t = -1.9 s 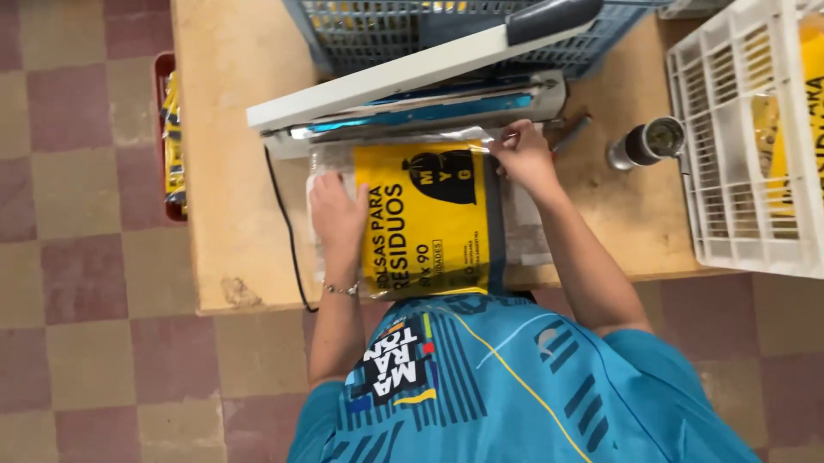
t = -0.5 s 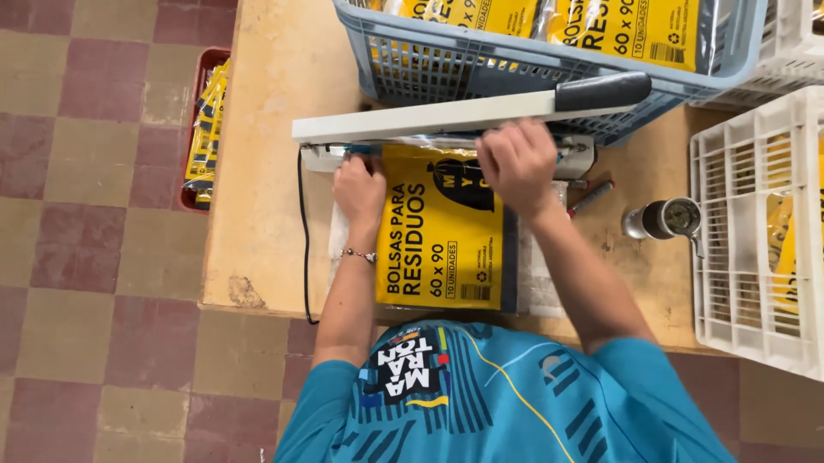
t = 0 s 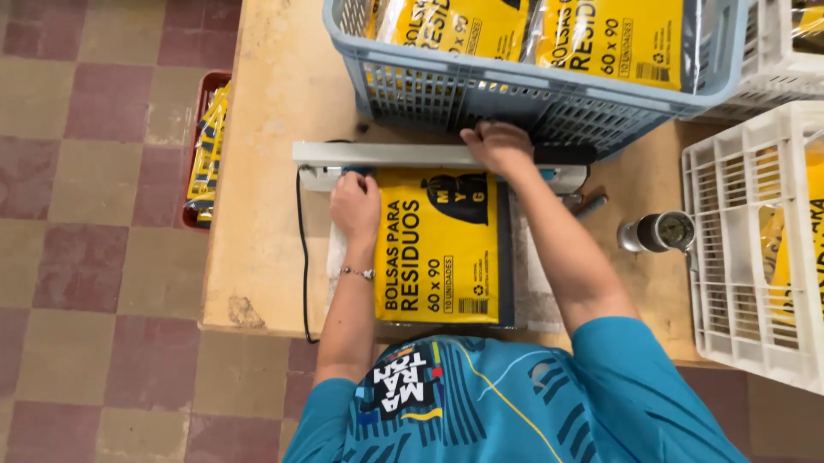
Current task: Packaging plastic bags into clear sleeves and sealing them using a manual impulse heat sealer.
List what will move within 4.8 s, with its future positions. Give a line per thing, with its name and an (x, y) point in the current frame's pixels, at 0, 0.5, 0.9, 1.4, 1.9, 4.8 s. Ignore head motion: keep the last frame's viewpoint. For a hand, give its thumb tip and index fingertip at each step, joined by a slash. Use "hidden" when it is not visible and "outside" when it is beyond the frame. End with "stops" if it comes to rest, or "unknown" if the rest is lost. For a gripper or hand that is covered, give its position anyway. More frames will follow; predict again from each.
white heat sealer lever with black handle: (447, 154) (448, 160) (443, 162) (447, 157) (469, 149) (466, 145)
yellow trash bag pack in clear sleeve: (438, 244) (787, 263) stops
yellow trash bag pack in clear sleeve: (615, 32) (615, 32) (615, 32) (608, 10) (609, 8) (489, 25)
left hand: (369, 180)/(363, 185) (566, 54)/(565, 55) (614, 54)/(629, 54) (619, 65)/(646, 85) (621, 66)/(647, 75) outside
right hand: (462, 129)/(480, 140) (476, 147)/(481, 155) (461, 142)/(463, 143) (463, 132)/(470, 146) (467, 151)/(479, 151) (647, 274)/(600, 230)

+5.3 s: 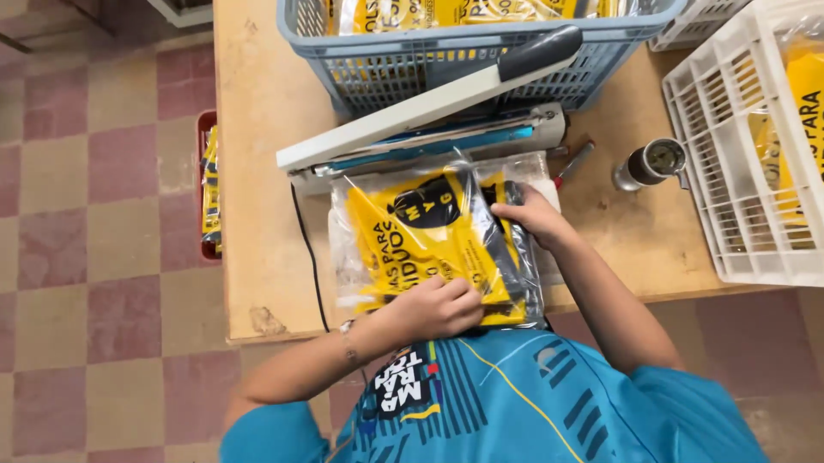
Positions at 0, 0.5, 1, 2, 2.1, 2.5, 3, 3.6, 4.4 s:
white heat sealer lever with black handle: (434, 103) (434, 103) (434, 103) (434, 103) (434, 103) (437, 116) (426, 136) stops
yellow trash bag pack in clear sleeve: (425, 244) (432, 245) (450, 258) (442, 219) (441, 218) (440, 217) (439, 226) stops
yellow trash bag pack in clear sleeve: (453, 260) (460, 263) (422, 265) (442, 270) stops
left hand: (478, 306)/(474, 309) (467, 298)/(469, 262) (369, 223)/(333, 206) (363, 168)/(353, 175) (363, 169)/(353, 176) (360, 175)/(354, 178) (362, 175)/(355, 175) (379, 209)/(376, 226) (402, 201)/(383, 211)
right hand: (486, 206)/(497, 187) (473, 177)/(491, 168) (473, 217)/(478, 229) (494, 143)/(495, 134) (470, 135)/(472, 135) (426, 95)/(462, 101) (434, 105)/(456, 115) (435, 105)/(459, 119) (436, 104)/(459, 121)

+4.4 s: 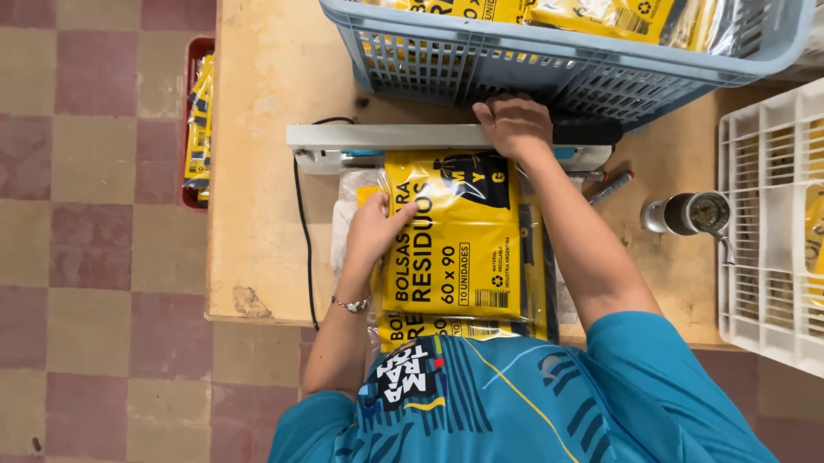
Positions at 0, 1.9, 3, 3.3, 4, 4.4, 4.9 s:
white heat sealer lever with black handle: (455, 135) (475, 125) (475, 125) (475, 125) (472, 119) (451, 136) (450, 140)
yellow trash bag pack in clear sleeve: (453, 233) outside stops
yellow trash bag pack in clear sleeve: (444, 280) (428, 254) (456, 249) (452, 228) (450, 223) (449, 230) (447, 240)
left hand: (419, 206)/(394, 209) (372, 247)/(365, 245) (385, 201)/(389, 204) (374, 175)/(368, 182) (366, 165)/(363, 176) (370, 165)/(366, 174) (387, 199)/(381, 211)
right hand: (475, 102)/(494, 124) outside (527, 188)/(536, 188) (525, 153)/(540, 150) (475, 78)/(495, 88) (474, 100)/(498, 104) (477, 101)/(498, 101)

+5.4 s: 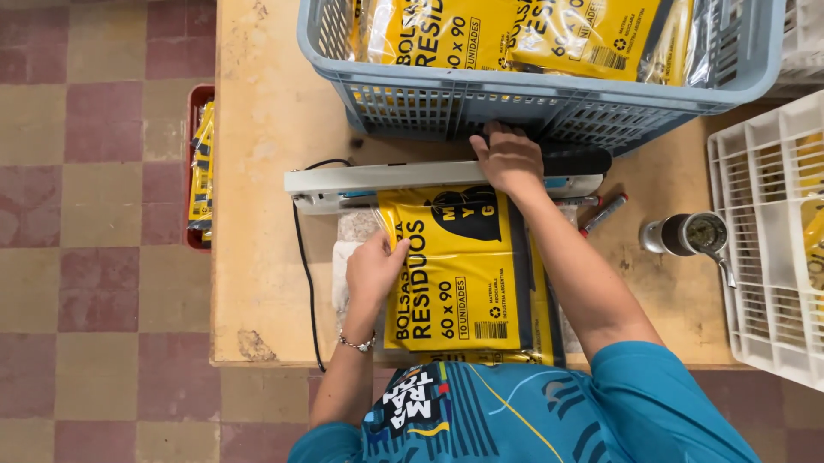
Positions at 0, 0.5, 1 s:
white heat sealer lever with black handle: (448, 172) (448, 171) (466, 165)
right hand: (474, 135)/(492, 131) (472, 134)/(490, 136) (489, 152)/(480, 145)

